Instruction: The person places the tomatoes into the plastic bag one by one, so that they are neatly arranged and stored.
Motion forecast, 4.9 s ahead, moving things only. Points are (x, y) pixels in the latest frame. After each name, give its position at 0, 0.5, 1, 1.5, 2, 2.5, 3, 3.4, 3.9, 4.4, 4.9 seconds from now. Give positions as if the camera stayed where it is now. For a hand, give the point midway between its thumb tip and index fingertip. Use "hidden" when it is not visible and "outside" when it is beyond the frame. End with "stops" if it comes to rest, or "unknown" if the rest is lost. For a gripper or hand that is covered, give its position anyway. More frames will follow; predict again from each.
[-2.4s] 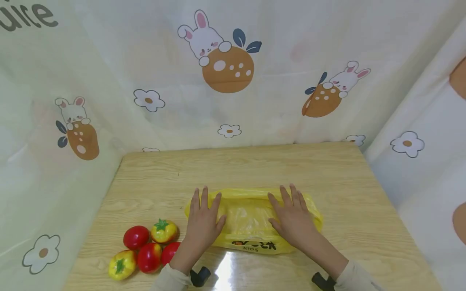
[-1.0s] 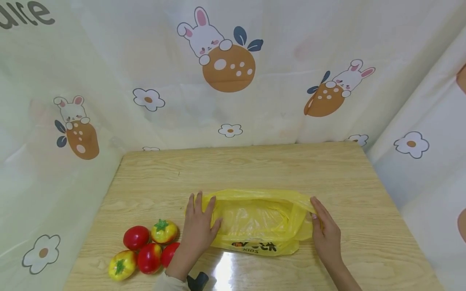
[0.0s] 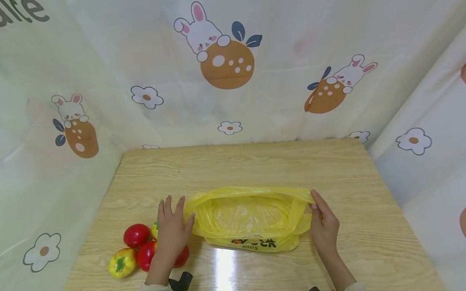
yellow-red tomato with green stem: (159, 230) (163, 228) (166, 226) (165, 226) (164, 206) (175, 192) (188, 179) (199, 174) (206, 174) (217, 180) (224, 188)
left hand: (198, 205) (184, 212) (186, 217) (181, 221) (178, 201) (190, 190) (202, 179) (212, 175) (219, 174) (230, 182) (236, 188)

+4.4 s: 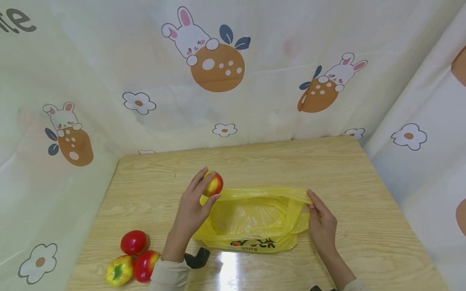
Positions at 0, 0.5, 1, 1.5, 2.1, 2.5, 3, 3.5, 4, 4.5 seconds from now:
yellow-red tomato with green stem: (212, 184) (219, 191) (232, 199) (236, 205) (238, 209) (239, 213) (241, 216) stops
left hand: (226, 184) (232, 191) (245, 198) (250, 203) (252, 207) (254, 213) (256, 212) (226, 203) (160, 211) (135, 242)

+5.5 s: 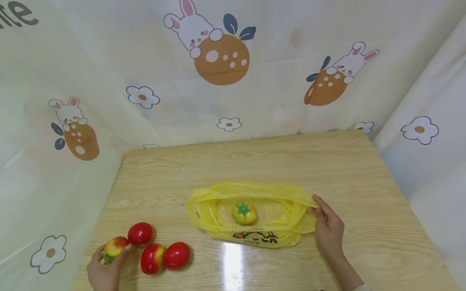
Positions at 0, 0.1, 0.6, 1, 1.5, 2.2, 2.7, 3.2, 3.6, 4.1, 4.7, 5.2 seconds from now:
yellow-red tomato with green stem: (116, 251) (111, 252) (105, 237) (96, 237) (107, 232) (117, 200) (111, 195) (140, 188) (161, 187) (175, 190) (196, 189) (212, 193)
left hand: (128, 242) (126, 241) (118, 233) (107, 230) (113, 228) (125, 197) (121, 189) (147, 185) (168, 183) (182, 186) (204, 186) (220, 190)

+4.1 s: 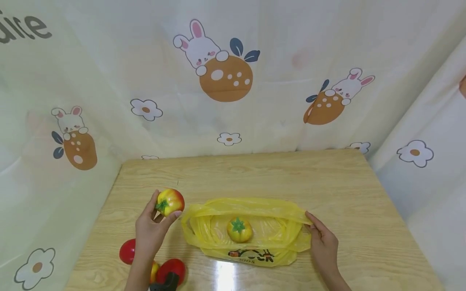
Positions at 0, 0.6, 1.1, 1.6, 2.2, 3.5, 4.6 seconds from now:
yellow-red tomato with green stem: (170, 203) (191, 204) (207, 209) (210, 215) (219, 217) (234, 220) (248, 225)
left hand: (178, 199) (200, 199) (216, 204) (219, 210) (228, 211) (244, 214) (258, 220)

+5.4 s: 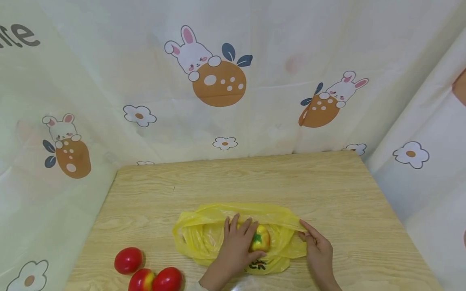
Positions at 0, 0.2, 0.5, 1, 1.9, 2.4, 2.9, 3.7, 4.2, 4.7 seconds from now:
red tomato: (128, 260) (128, 260) (128, 260) (128, 260) (128, 261) (129, 259) (131, 251) (146, 241) (158, 236) (161, 231)
left hand: (269, 234) (267, 234) (249, 231) (179, 231) (144, 248) (143, 246) (145, 239) (162, 230) (174, 226) (179, 222)

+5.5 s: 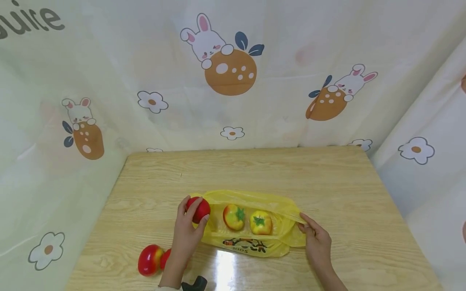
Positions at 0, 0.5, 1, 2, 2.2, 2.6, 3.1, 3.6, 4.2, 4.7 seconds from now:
red tomato: (197, 210) (206, 213) (210, 215) stops
left hand: (215, 207) (222, 210) (227, 210) (229, 212) (227, 211) (220, 211) (185, 211) (160, 226) (159, 237) (159, 243)

